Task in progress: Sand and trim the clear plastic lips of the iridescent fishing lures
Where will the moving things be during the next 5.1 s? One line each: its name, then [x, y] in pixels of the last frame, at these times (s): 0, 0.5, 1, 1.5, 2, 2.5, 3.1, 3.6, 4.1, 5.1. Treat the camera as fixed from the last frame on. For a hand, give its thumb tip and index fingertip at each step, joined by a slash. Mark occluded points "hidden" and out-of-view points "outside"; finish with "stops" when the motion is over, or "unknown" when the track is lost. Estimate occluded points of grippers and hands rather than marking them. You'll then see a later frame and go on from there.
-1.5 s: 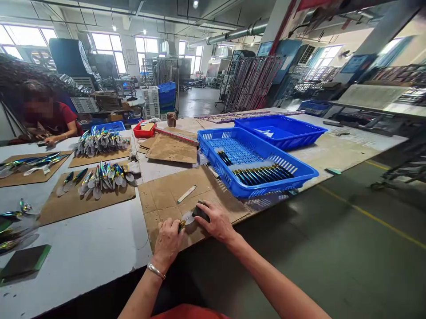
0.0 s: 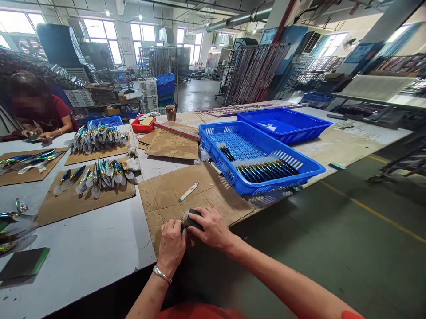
dark sanding sponge: [193, 220] [193, 218] [215, 185] [223, 193] stops
pale flat trimming knife: [189, 191] [189, 191] [189, 191] [180, 185] [208, 225] [205, 231] [207, 231] [209, 235] stops
right hand: [192, 221]/[190, 210] [191, 222]/[191, 211] [203, 191]/[206, 182] [186, 189]/[184, 186] [199, 226]/[197, 227] stops

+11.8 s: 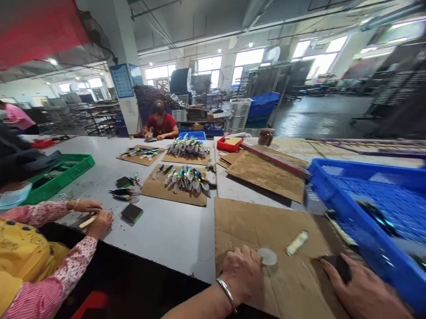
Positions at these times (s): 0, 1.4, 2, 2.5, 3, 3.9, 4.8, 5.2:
iridescent fishing lure with clear lip: [262, 258] [253, 243] [254, 242] [256, 242] [256, 244] [258, 246] stops
dark sanding sponge: [336, 268] [270, 246] [272, 245] [336, 247] [346, 255] [367, 272] stops
pale flat trimming knife: [297, 243] [297, 243] [297, 243] [297, 243] [293, 251] [285, 271] [290, 276] [292, 275]
left hand: [250, 259]/[250, 259] [245, 245]/[247, 249] [245, 245]/[246, 249] [247, 246]/[245, 248] [252, 247]/[246, 246] [248, 245]/[246, 248] stops
right hand: [323, 258]/[335, 246] [261, 246]/[262, 237] [261, 246]/[262, 238] [315, 250]/[321, 242] unknown

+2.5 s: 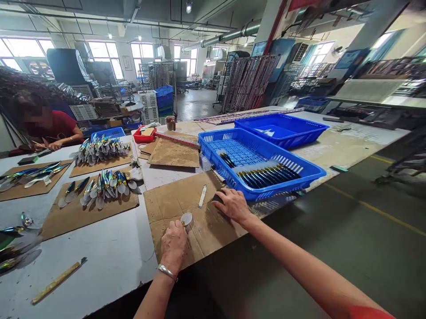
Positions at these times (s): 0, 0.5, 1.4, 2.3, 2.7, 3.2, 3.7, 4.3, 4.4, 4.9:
dark sanding sponge: [220, 197] [224, 199] [233, 203] [233, 203] [233, 203] [226, 200] [199, 215] [194, 216] stops
pale flat trimming knife: [202, 196] [203, 207] [203, 233] [206, 234] [207, 232] [202, 196] stops

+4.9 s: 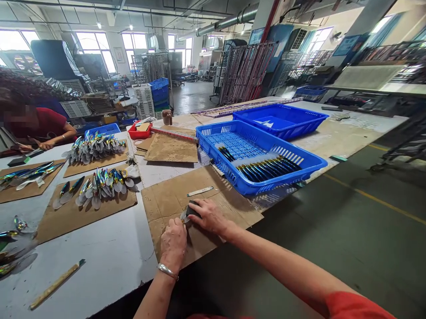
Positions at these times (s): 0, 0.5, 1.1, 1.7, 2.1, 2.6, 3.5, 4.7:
iridescent fishing lure with clear lip: [184, 220] [183, 220] [182, 220] [179, 225] [179, 226] [179, 227] [177, 226] [177, 236]
dark sanding sponge: [193, 211] [194, 220] [211, 217] [211, 223] [202, 218] [201, 219] [194, 216] [211, 236]
left hand: [178, 227]/[179, 228] [177, 227]/[178, 228] [178, 227]/[177, 228] [180, 229]/[180, 225] [181, 232]/[181, 228] [181, 231]/[181, 229] [180, 230]/[177, 228] [177, 240]/[177, 236]
right hand: [188, 221]/[187, 210] [190, 225]/[188, 212] [204, 225]/[202, 211] [204, 232]/[201, 219] [197, 230]/[192, 217] [198, 231]/[191, 218] [195, 230]/[190, 218] [205, 242]/[202, 231]

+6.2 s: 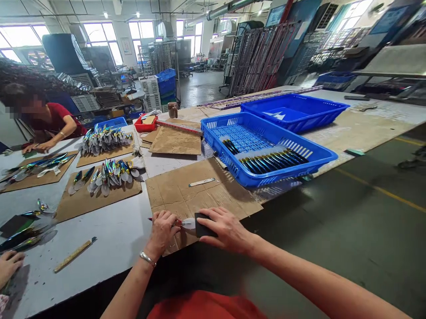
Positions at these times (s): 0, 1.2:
dark sanding sponge: [205, 225] [216, 218]
right hand: [204, 238]/[201, 222] [213, 228]/[207, 217]

